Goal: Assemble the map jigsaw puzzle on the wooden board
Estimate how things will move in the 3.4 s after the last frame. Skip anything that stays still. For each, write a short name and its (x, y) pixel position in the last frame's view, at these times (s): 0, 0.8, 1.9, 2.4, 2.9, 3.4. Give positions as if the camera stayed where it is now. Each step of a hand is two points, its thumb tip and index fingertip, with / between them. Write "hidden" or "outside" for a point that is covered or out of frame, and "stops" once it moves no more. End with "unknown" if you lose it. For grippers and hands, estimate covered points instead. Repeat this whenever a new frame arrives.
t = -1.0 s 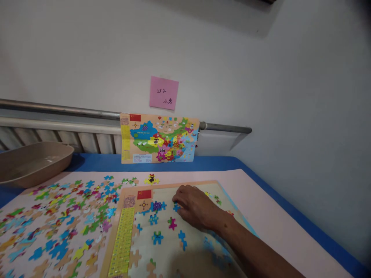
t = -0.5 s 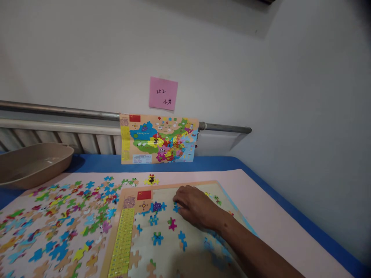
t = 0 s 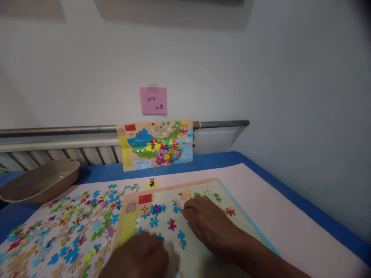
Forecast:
left hand: (166, 240)/(162, 246) (173, 199)/(175, 202) unknown
right hand: (189, 220)/(187, 222) (181, 229)/(180, 218) (182, 231)/(178, 217) (183, 230)/(178, 217) (183, 222)/(176, 212) (183, 224)/(177, 211)

